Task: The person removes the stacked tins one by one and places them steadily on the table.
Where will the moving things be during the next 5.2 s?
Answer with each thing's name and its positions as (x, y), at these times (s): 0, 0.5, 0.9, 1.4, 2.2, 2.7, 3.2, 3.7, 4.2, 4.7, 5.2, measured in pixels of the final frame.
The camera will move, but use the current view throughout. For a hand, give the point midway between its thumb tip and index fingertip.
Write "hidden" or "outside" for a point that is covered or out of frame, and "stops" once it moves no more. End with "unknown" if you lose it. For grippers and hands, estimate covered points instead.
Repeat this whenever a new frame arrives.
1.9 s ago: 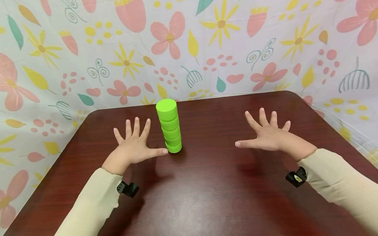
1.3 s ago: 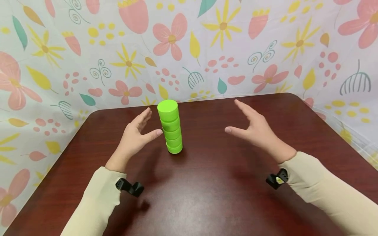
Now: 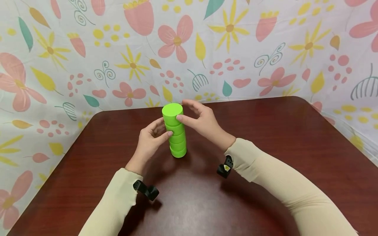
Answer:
round green tin: (173, 113) (171, 113) (172, 113) (174, 111) (196, 111) (198, 126) (196, 137) (196, 144) (197, 147) (199, 147) (201, 147)
right hand: (186, 109) (180, 109) (180, 110) (180, 108) (203, 108) (205, 124) (203, 135) (202, 142) (203, 145) (206, 146) (208, 144)

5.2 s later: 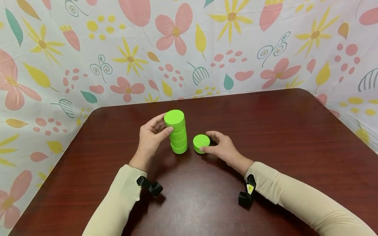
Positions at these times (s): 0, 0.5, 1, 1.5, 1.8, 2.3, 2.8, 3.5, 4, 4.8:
round green tin: (175, 120) (175, 120) (175, 120) (176, 120) (176, 120) (187, 115) (202, 115) (214, 126) (221, 131) (222, 137)
left hand: (176, 121) (174, 123) (178, 128) stops
right hand: (209, 140) (196, 113) (183, 116) (183, 117) (184, 116) (194, 112) (209, 112) (221, 123) (228, 129) (229, 136)

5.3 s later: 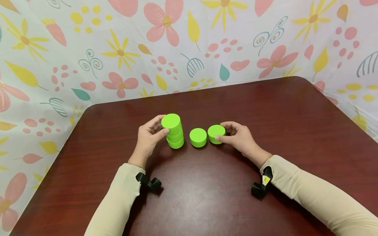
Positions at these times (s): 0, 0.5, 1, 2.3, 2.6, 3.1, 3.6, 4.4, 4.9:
round green tin: (171, 123) (171, 123) (171, 123) (175, 125) (175, 125) (178, 119) (192, 114) (224, 114) (235, 121)
left hand: (174, 123) (174, 123) (174, 123) (178, 132) stops
right hand: (224, 132) (225, 134) (226, 132) (180, 123) (180, 123) (183, 116) (197, 110) (228, 112) (241, 118)

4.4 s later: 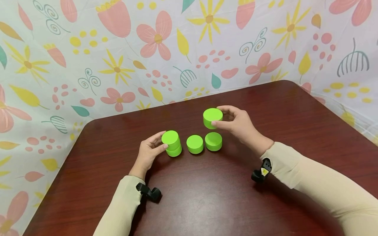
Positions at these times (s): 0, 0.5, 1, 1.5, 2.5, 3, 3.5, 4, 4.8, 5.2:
round green tin: (213, 118) (224, 123) (229, 129) (230, 133) (229, 137) stops
right hand: (220, 117) (232, 121) (237, 127) (237, 132) (237, 136) (238, 137) (239, 129) (198, 123) (177, 136) (177, 136)

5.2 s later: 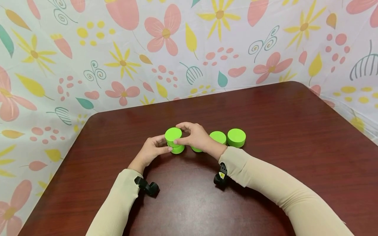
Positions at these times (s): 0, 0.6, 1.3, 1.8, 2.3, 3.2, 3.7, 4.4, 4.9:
round green tin: (174, 136) (174, 136) (183, 126) (199, 119) (217, 117) (244, 122) (253, 125) (255, 133) (255, 134)
right hand: (181, 134) (181, 134) (190, 124) (207, 117) (224, 116) (252, 120) (260, 123) (263, 131) (263, 133)

